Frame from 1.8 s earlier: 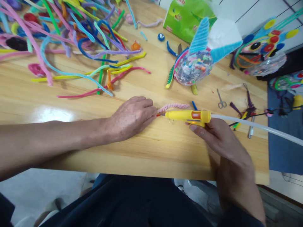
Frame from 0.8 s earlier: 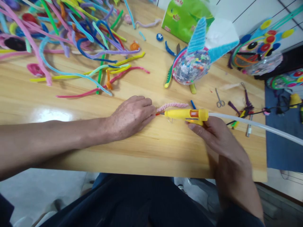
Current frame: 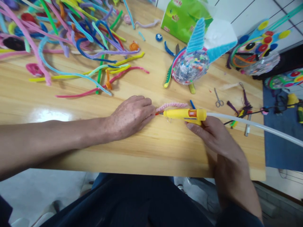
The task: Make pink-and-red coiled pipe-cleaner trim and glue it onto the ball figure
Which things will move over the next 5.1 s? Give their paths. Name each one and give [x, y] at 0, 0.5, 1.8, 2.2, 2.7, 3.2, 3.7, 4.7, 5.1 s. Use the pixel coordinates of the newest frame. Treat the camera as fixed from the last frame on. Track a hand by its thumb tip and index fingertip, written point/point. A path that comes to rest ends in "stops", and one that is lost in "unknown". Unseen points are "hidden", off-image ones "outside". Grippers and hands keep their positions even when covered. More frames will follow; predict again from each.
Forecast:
yellow hot glue gun: [189, 115] [190, 114] hidden [237, 84] stops
short red pipe cleaner: [158, 113] [158, 114] [173, 116] [172, 114] [171, 114] [171, 113] [174, 115] [172, 115] [172, 115]

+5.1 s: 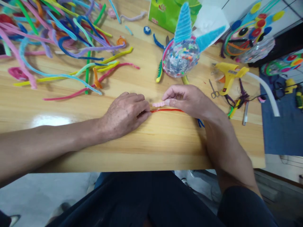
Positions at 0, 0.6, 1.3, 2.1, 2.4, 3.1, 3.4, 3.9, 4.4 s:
pink coiled pipe cleaner: [163, 103] [162, 106] [161, 107] [160, 108] [161, 108] [158, 110] stops
short red pipe cleaner: [166, 110] [154, 111] [161, 110] [159, 111] [164, 110] [156, 112] [165, 111] stops
right hand: [161, 102]/[164, 103] [163, 103]/[162, 105] [162, 105]/[160, 107] [161, 106]/[159, 108] [158, 110]/[155, 111] [157, 107]/[155, 111] [156, 111]/[155, 113] stops

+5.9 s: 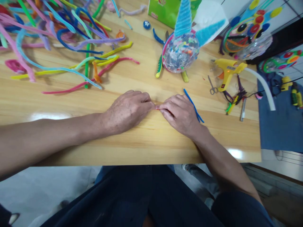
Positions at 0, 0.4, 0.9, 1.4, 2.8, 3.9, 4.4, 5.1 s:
pink coiled pipe cleaner: [158, 107] [156, 104] [154, 105] [162, 103] [162, 99] [159, 99] stops
short red pipe cleaner: [158, 108] [153, 106] [152, 108] [162, 106] [162, 102] [158, 101] stops
left hand: [149, 108]/[152, 109] [149, 108]/[154, 104] [152, 108]/[150, 108] [155, 106]/[151, 106] [151, 99]/[149, 99] [145, 65]/[144, 69] [152, 102]/[153, 95] [154, 101]/[156, 101]
right hand: [160, 108]/[158, 110] [160, 105]/[158, 107] [158, 105]/[156, 110] [170, 102]/[168, 105] [172, 99]/[172, 90] [165, 101]/[160, 100] stops

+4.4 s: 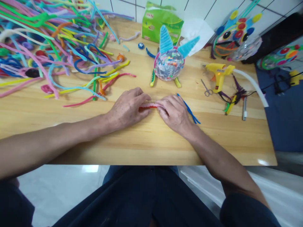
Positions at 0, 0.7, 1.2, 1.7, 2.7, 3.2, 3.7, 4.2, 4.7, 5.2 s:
pink coiled pipe cleaner: [154, 105] [153, 105] [153, 104] [153, 105] [156, 97] [156, 96] [154, 104] [155, 104] [160, 100] [159, 100]
short red pipe cleaner: [152, 108] [152, 107] [155, 107] [152, 107] [153, 100] hidden hidden hidden [174, 99] [172, 99]
left hand: [148, 108]/[149, 102] [150, 107]/[152, 107] [150, 108]/[153, 107] [152, 107]/[155, 106] [154, 100]/[149, 98] [155, 103]/[152, 99] [159, 103]/[155, 104] [159, 106]/[155, 104] [156, 106]/[149, 103] [156, 105]/[148, 104]
right hand: [159, 106]/[154, 105] [160, 107]/[154, 105] [162, 107]/[155, 104] [161, 108]/[154, 104] [172, 100]/[166, 97] [172, 100]/[167, 97] [168, 102]/[163, 99] [166, 105]/[162, 99] [170, 99]/[168, 101] [168, 102]/[168, 101]

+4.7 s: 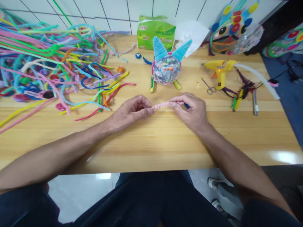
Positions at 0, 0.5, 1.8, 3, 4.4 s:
short red pipe cleaner: [174, 102] [172, 103] hidden hidden [171, 109]
left hand: [157, 111]/[150, 109] [157, 111]/[150, 110] [159, 110]/[154, 109] [161, 114]/[155, 113] [159, 106]/[152, 109]
right hand: [171, 103]/[168, 104] [169, 105]/[169, 105] [158, 109]/[164, 112] [159, 111]/[164, 114] [160, 110]/[163, 108]

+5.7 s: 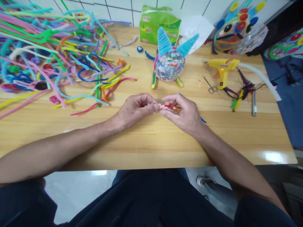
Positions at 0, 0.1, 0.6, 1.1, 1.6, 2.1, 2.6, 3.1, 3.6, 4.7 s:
short red pipe cleaner: [169, 107] [170, 104] [170, 106] [169, 108] [156, 110] [158, 111] [157, 112] [157, 112] [155, 112] hidden
left hand: [164, 107]/[157, 109] [163, 105]/[156, 107] [162, 109]/[157, 112] [160, 108]/[155, 111] [149, 111]/[153, 106] [149, 111]/[153, 109] [149, 112]/[153, 109] [148, 115]/[153, 108] [140, 116]/[150, 105] [146, 114]/[149, 112]
right hand: [160, 111]/[161, 103] [162, 108]/[164, 104] [162, 108]/[162, 109] [162, 111]/[162, 108] [166, 108]/[166, 110] [168, 107]/[166, 109] [169, 106]/[166, 103] [171, 113]/[169, 112] [170, 113]/[167, 112] [171, 108]/[166, 108]

